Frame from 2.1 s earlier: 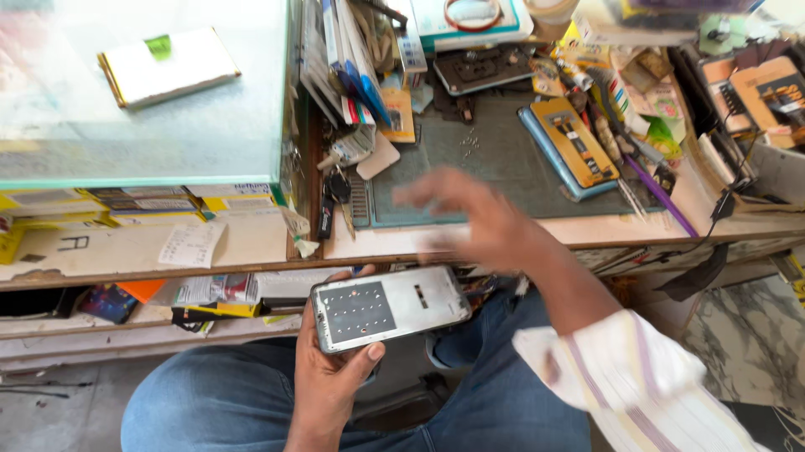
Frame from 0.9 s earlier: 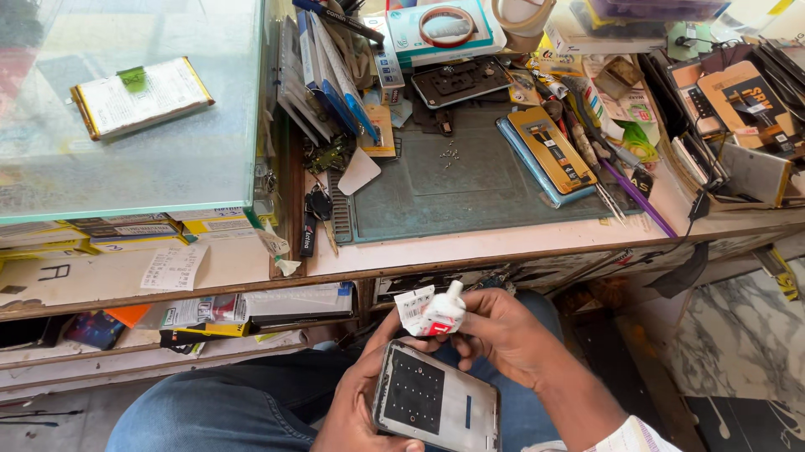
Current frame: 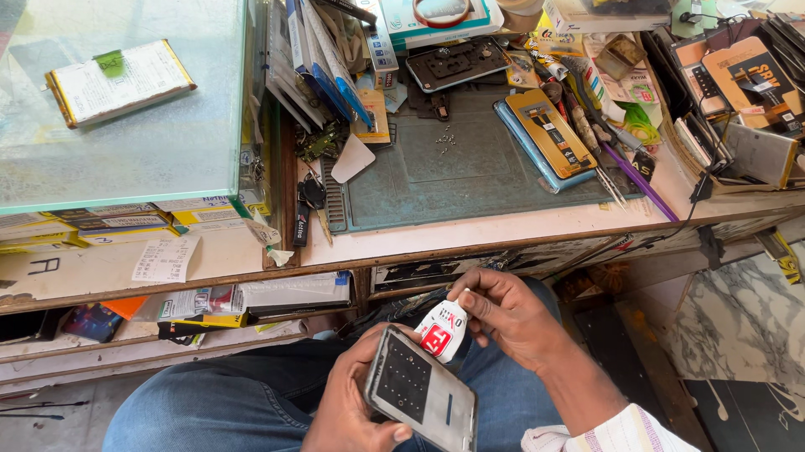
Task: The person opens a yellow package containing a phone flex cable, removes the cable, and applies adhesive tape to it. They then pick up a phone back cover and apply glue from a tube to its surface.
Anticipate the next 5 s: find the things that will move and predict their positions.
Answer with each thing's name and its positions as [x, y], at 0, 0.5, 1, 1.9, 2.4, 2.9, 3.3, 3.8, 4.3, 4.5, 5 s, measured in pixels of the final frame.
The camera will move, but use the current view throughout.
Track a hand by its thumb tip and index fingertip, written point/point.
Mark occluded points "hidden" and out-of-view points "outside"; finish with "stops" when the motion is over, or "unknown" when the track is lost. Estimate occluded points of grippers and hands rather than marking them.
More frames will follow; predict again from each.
grey phone frame with black patch: [421, 392] [421, 398] [410, 394] [415, 385] [436, 387] [421, 382] [412, 379] [410, 390] [406, 381] [419, 384] [426, 382]
white and red glue tube: [441, 331] [443, 342] [432, 330] [426, 317] [448, 337] [471, 309] [488, 299] [482, 316] [429, 402] [404, 418] [399, 421]
small white glue cap: [465, 296] [460, 296] [454, 297] [515, 148] stops
left hand: [412, 423]/[417, 345] [405, 425]/[417, 349] [382, 418]/[403, 341] [400, 414]/[404, 331] [431, 425]/[418, 339] [408, 419]/[416, 334] [389, 405]/[398, 322] [369, 361]/[414, 312] [382, 331]/[433, 318] [397, 331]/[439, 313] [406, 330]/[451, 318]
right hand: [464, 297]/[459, 303] [455, 299]/[458, 314] [464, 294]/[446, 296] [486, 220]/[492, 197] [455, 360]/[443, 326] [483, 309]/[472, 295] [508, 297]/[499, 278] [495, 321]/[477, 287] [433, 415]/[426, 387] [407, 437]/[397, 406] [407, 433]/[395, 413]

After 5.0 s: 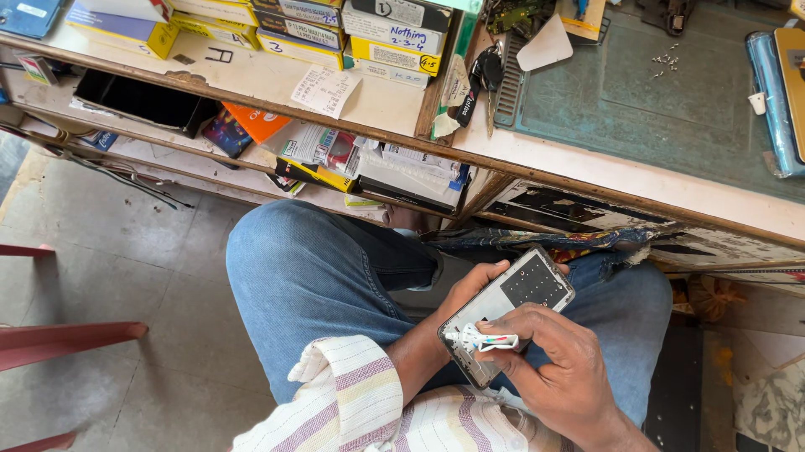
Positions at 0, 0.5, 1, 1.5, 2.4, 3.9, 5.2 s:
grey phone frame with black patch: [506, 316] [506, 318] [505, 319] [505, 319] [504, 319] [501, 322] [488, 328]
white and red glue tube: [484, 339] [484, 342] [481, 339] [483, 340] [488, 336] [494, 323] [506, 311]
left hand: [506, 261]/[557, 269] [506, 261]/[556, 267] [508, 263]/[557, 271] [507, 265]/[554, 271] [503, 265]/[554, 270] [501, 269]/[546, 281] [493, 270]/[528, 318]
right hand: [487, 353]/[484, 330] [492, 355]/[484, 332] [486, 353]/[483, 332] [487, 352]/[482, 333] [486, 350]/[489, 329] [488, 335]/[497, 328] [496, 324]/[509, 322]

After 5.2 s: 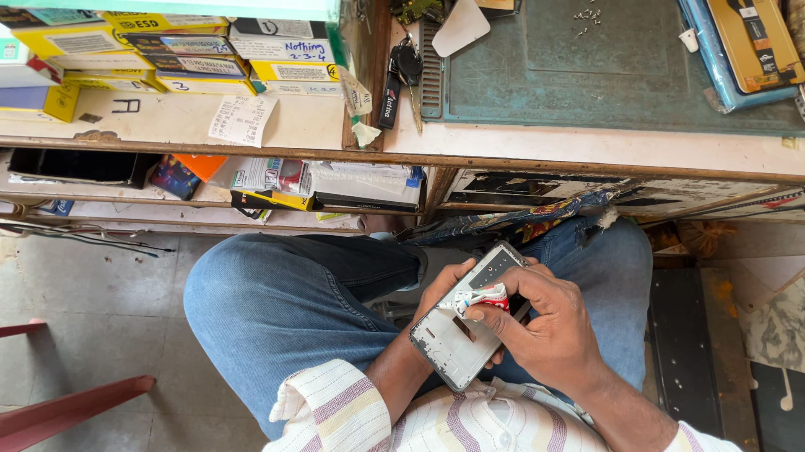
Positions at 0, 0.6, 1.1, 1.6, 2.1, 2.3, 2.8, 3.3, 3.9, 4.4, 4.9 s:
grey phone frame with black patch: [472, 316] [472, 317] [478, 314] [549, 315] [542, 316] [540, 318] [539, 318] [535, 317] stops
white and red glue tube: [478, 300] [474, 309] [490, 299] [581, 299] [585, 295] [589, 293] [586, 294] [591, 287] [590, 284] [598, 280] [602, 275]
left hand: [467, 258]/[509, 298] [465, 263]/[517, 281] [475, 252]/[523, 297] [552, 248]/[606, 298] [545, 252]/[590, 307] [545, 252]/[592, 310] [543, 252]/[590, 308] [536, 250]/[587, 306] [533, 251]/[583, 303] [535, 252]/[595, 296] [533, 251]/[599, 290]
right hand: [471, 314]/[483, 309] [467, 323]/[478, 314] [483, 312]/[502, 306] [568, 311]/[584, 309] [574, 307]/[591, 306] [578, 306]/[591, 301] [576, 307]/[590, 299] [582, 301]/[591, 295] [582, 296]/[590, 290] [590, 290]/[595, 288] [594, 285]/[598, 285]

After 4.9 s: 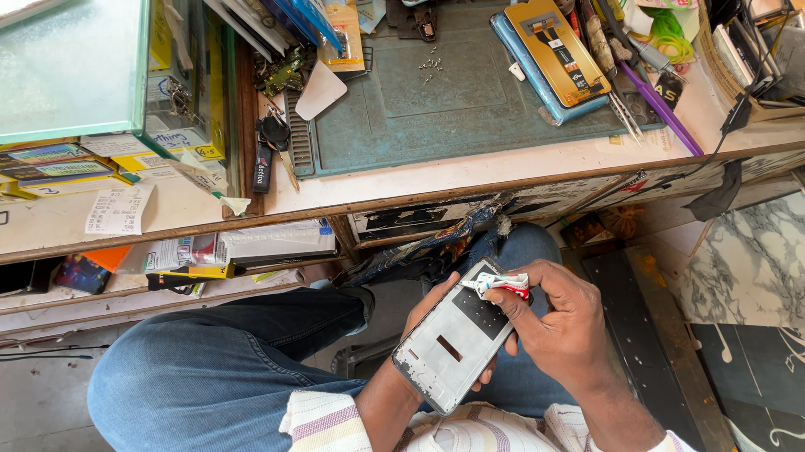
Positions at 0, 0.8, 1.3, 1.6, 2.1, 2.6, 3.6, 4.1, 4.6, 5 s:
white and red glue tube: [499, 285] [504, 276] [509, 274] [510, 272] [513, 269] [515, 266] [518, 268] [521, 272] [523, 273] [532, 265]
right hand: [494, 295]/[499, 295] [496, 287]/[505, 285] [500, 282]/[508, 282] [502, 281]/[509, 280] [505, 278]/[510, 274] [506, 273]/[514, 273] [508, 270]/[515, 278] [512, 274]/[520, 283] [513, 273]/[522, 282] [525, 264]/[532, 265]

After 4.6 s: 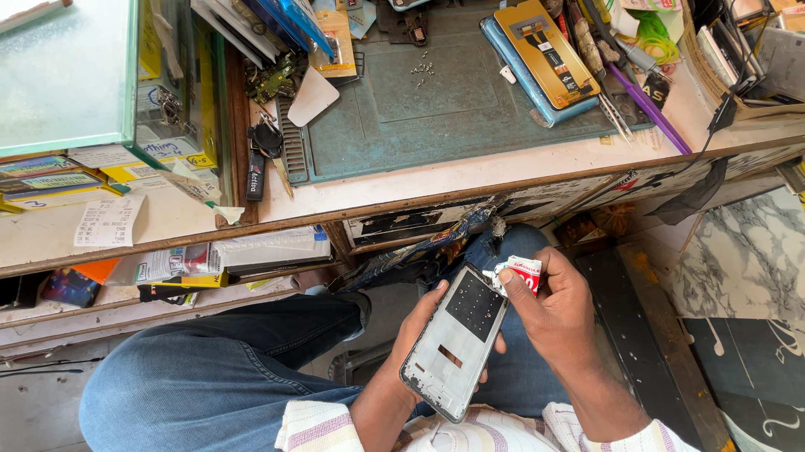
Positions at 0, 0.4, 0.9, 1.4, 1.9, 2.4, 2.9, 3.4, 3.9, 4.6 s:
grey phone frame with black patch: [453, 343] [445, 340] [428, 344] [463, 338] [502, 319] [509, 270] [536, 267] [499, 273] [457, 251] [452, 271]
white and red glue tube: [517, 274] [525, 265] [588, 236] [500, 259] [531, 237] [547, 192] [570, 189] [534, 195] [532, 180] [491, 198]
left hand: [440, 283]/[492, 303] [433, 279]/[493, 294] [379, 287]/[449, 246] [409, 329]/[457, 261] [445, 295]/[489, 240] [451, 258]/[493, 198] [478, 256]/[519, 182] [439, 264]/[483, 192] [404, 256]/[435, 179] [395, 270]/[433, 199]
right hand: [507, 274]/[516, 282] [519, 265]/[526, 265] [592, 234]/[591, 227] [501, 273]/[501, 254] [524, 254]/[535, 230] [545, 206]/[548, 191] [572, 202]/[576, 188] [532, 210]/[537, 190] [538, 188]/[537, 177] [493, 212]/[497, 191]

